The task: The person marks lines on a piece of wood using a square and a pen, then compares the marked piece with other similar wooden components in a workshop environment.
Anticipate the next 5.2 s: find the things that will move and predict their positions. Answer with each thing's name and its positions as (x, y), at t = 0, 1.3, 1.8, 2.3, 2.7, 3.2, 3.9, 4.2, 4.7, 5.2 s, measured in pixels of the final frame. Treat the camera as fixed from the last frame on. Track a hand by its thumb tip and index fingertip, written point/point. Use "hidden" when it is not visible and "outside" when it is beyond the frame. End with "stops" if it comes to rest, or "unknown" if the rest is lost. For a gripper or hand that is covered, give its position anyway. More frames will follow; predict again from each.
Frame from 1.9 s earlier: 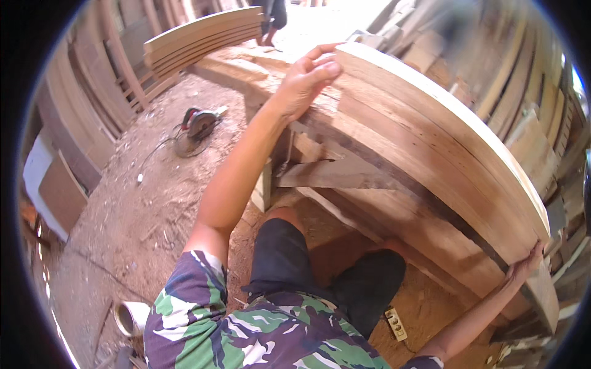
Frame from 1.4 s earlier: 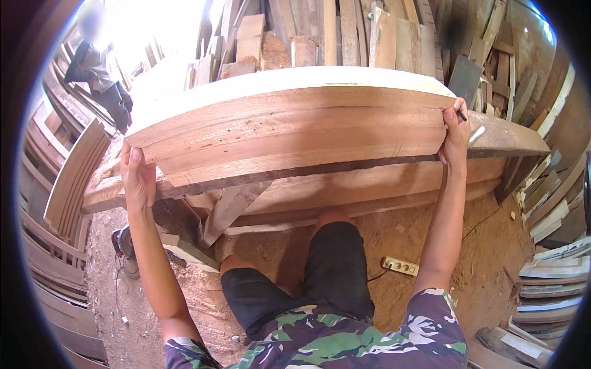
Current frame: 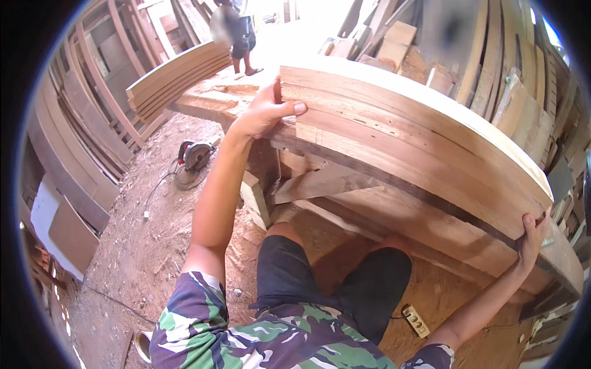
stack of wooden planks: (423, 138) (442, 153) stops
dark metal try square: hidden (532, 248) (500, 249) (523, 175) (522, 178) (525, 186) (525, 191) stops
black pen: hidden (543, 275) (518, 279) (537, 265) (531, 266) (530, 273) (523, 273) (523, 272) (525, 271) (526, 243)
left hand: (307, 106)/(303, 73) (273, 81)/(261, 52) (479, 242)/(493, 221) (496, 131)/(482, 120) (496, 137)/(483, 123) (501, 142)/(494, 131) (503, 136)/(490, 134) (507, 138)/(494, 135) (506, 136)/(490, 135) (508, 143)/(496, 140)
right hand: (528, 216)/(542, 192) (539, 262)/(539, 273) (494, 258)/(503, 281) (541, 266)/(530, 257) (533, 268)/(523, 258) (523, 293)/(527, 260) (518, 297)/(526, 260) (517, 295)/(527, 258) (522, 285)/(531, 257) (522, 230)/(532, 221)

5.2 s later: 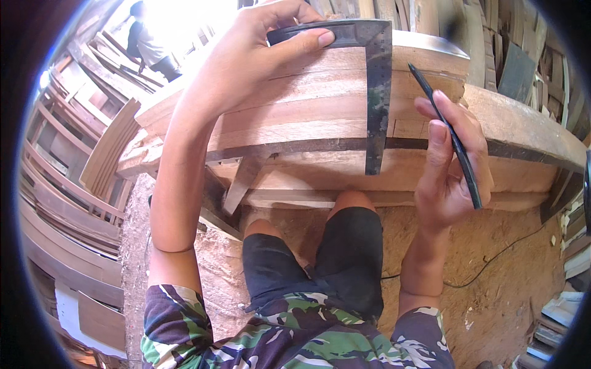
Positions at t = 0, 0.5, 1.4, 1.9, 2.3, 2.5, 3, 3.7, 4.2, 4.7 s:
dark metal try square: (378, 60) (380, 60) (380, 61) (387, 60) (388, 61) (387, 62) (388, 59) (399, 60) (422, 64) (424, 64)
black pen: (450, 132) (422, 147) (457, 78) (505, 132) (499, 143) (482, 126) (426, 156) (467, 180) (469, 179) (472, 178)
left hand: (325, 32)/(316, 40) (327, 30)/(320, 33) (333, 39)/(318, 44) (337, 31)/(335, 34) (333, 28)/(326, 38) (335, 30)/(326, 37) (335, 30)/(329, 34) (350, 28)/(342, 33) (379, 29)/(364, 39) (382, 26)/(366, 38)
right hand: (433, 118)/(439, 97) (407, 141)/(409, 118) (429, 65)/(421, 52) (512, 128)/(503, 106) (504, 146)/(500, 120) (478, 125)/(481, 101) (415, 154)/(420, 133) (462, 187)/(464, 162) unknown

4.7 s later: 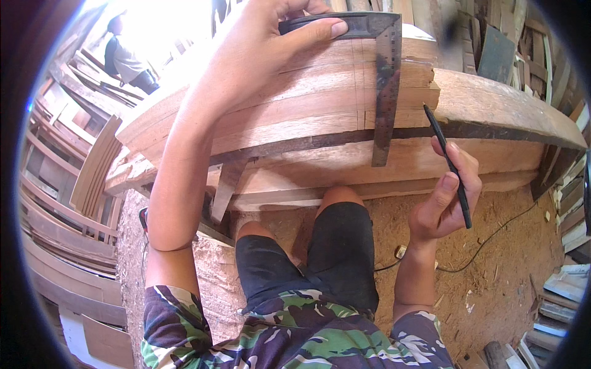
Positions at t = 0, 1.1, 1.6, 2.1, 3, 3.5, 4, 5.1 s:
stack of wooden planks: (286, 92) (286, 92) (286, 92) (286, 92) (280, 120) (283, 98) (287, 100) (165, 133)
dark metal try square: (388, 53) (386, 52) (387, 51) (389, 52) (387, 46) (243, 175) (133, 139) (144, 120)
black pen: (451, 163) (457, 137) (426, 120) (411, 166) (475, 68) (496, 89) (520, 187) (201, 162)
left hand: (340, 20)/(327, 33) (336, 22)/(326, 33) (343, 23)/(330, 29) (344, 23)/(326, 28) (340, 35)/(324, 28) (222, 196)/(209, 188) (121, 124)/(120, 108) (133, 110)/(128, 113)
right hand: (450, 172)/(451, 145) (452, 142)/(458, 117) (410, 119)/(416, 94) (399, 167)/(405, 147) (472, 64)/(461, 53) (483, 79)/(473, 69) (512, 146)/(536, 105) (203, 166)/(197, 152)

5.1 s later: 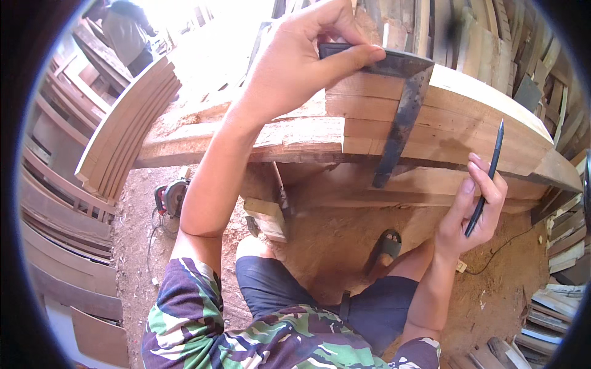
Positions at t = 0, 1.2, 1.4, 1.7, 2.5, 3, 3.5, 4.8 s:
black pen: (488, 178) (464, 182) (462, 184) (466, 188) (458, 187) (414, 157) (408, 152) (378, 180)
left hand: (373, 53)/(352, 50) (378, 58)/(380, 47) (377, 55)/(379, 43) (364, 55)/(367, 41) (369, 54)/(371, 42) (373, 57)/(372, 46) (375, 60)/(371, 47) (373, 55)/(366, 41)
right hand: (470, 177)/(473, 164) (444, 180)/(449, 167) (444, 182)/(447, 169) (449, 185)/(452, 172) (442, 186)/(449, 173) (397, 162)/(406, 134) (391, 157)/(396, 129) (364, 189)/(370, 163)

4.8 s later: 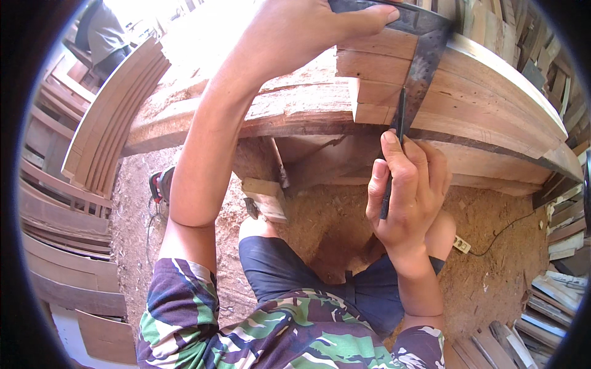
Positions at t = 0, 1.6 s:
black pen: (394, 152) (395, 172)
right hand: (377, 163)/(385, 132) (380, 179)/(389, 149)

